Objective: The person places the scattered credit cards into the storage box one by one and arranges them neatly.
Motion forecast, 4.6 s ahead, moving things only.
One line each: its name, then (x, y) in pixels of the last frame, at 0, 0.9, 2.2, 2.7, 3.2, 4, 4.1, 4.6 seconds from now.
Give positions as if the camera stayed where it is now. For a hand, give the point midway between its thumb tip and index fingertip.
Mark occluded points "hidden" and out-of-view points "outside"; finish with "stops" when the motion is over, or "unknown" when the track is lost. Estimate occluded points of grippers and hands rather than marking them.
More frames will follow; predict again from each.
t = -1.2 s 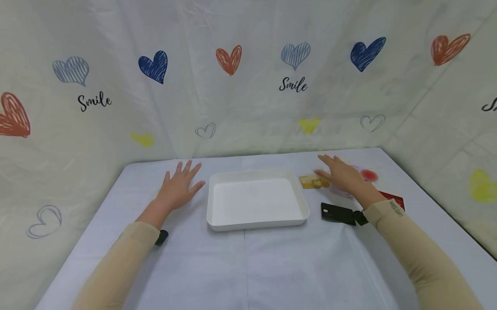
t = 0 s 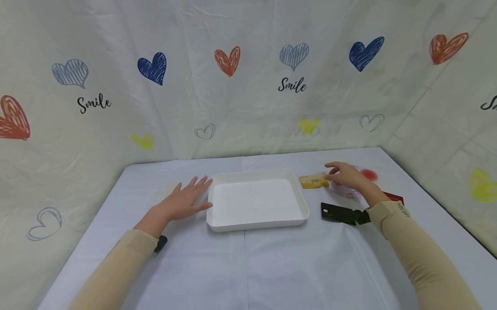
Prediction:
gold credit card: (314, 182) (313, 181) (313, 180) (313, 179) (315, 174) (297, 169) (292, 171) (272, 178)
left hand: (218, 192) (217, 206) unknown
right hand: (332, 172) (330, 178) (331, 177) (332, 174) (335, 168) (315, 164) (311, 165) (292, 172)

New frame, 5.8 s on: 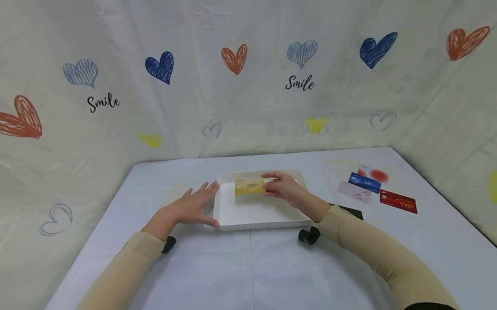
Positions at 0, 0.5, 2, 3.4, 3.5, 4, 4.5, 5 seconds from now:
gold credit card: (250, 187) (240, 191) (237, 188) stops
right hand: (269, 182) (258, 185) (251, 187) (251, 196) (250, 196) (256, 184) (265, 185) (299, 187)

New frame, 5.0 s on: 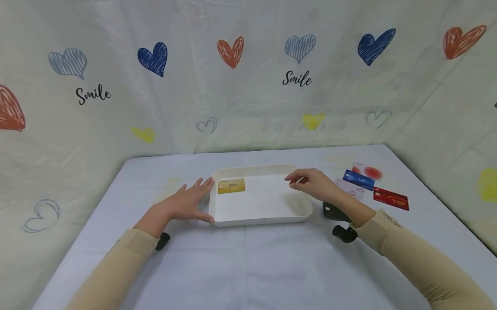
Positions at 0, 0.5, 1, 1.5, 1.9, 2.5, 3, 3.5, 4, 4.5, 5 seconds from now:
black credit card: (335, 212) (335, 212) (335, 212) (335, 212) (340, 211) (340, 211) (342, 210) (340, 209) (342, 198) (331, 188) (303, 189)
right hand: (295, 184) (324, 189) (348, 201) (352, 210) (353, 212) (356, 215) (359, 211) (357, 203) (361, 192) (351, 184) (321, 183)

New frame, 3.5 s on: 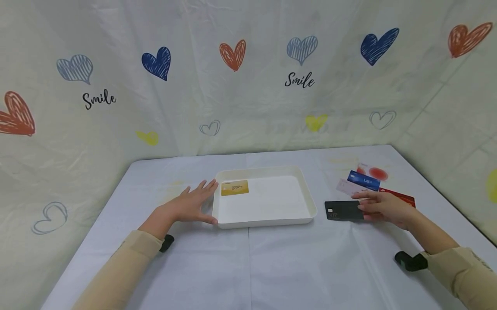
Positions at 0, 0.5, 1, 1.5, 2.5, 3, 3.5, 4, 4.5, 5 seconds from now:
black credit card: (345, 210) (346, 200) (335, 190) (307, 190) (264, 197) (249, 202) (241, 202) (238, 199) stops
right hand: (361, 204) (365, 194) (355, 185) (324, 184) (282, 191) (266, 196) (259, 194) (255, 192) (251, 196) (250, 200)

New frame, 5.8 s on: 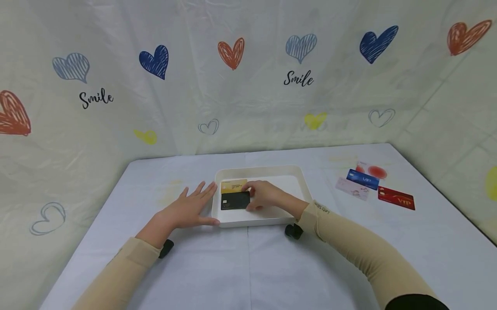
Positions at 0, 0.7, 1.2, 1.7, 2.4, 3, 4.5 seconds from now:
right hand: (250, 201) (250, 200) (250, 199) (250, 200) (252, 199) (271, 187) (345, 176)

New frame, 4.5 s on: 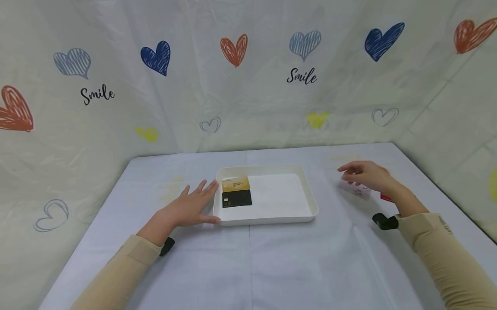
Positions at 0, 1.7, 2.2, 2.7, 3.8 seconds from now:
pale pink credit card: (354, 189) hidden (352, 186) hidden (347, 174)

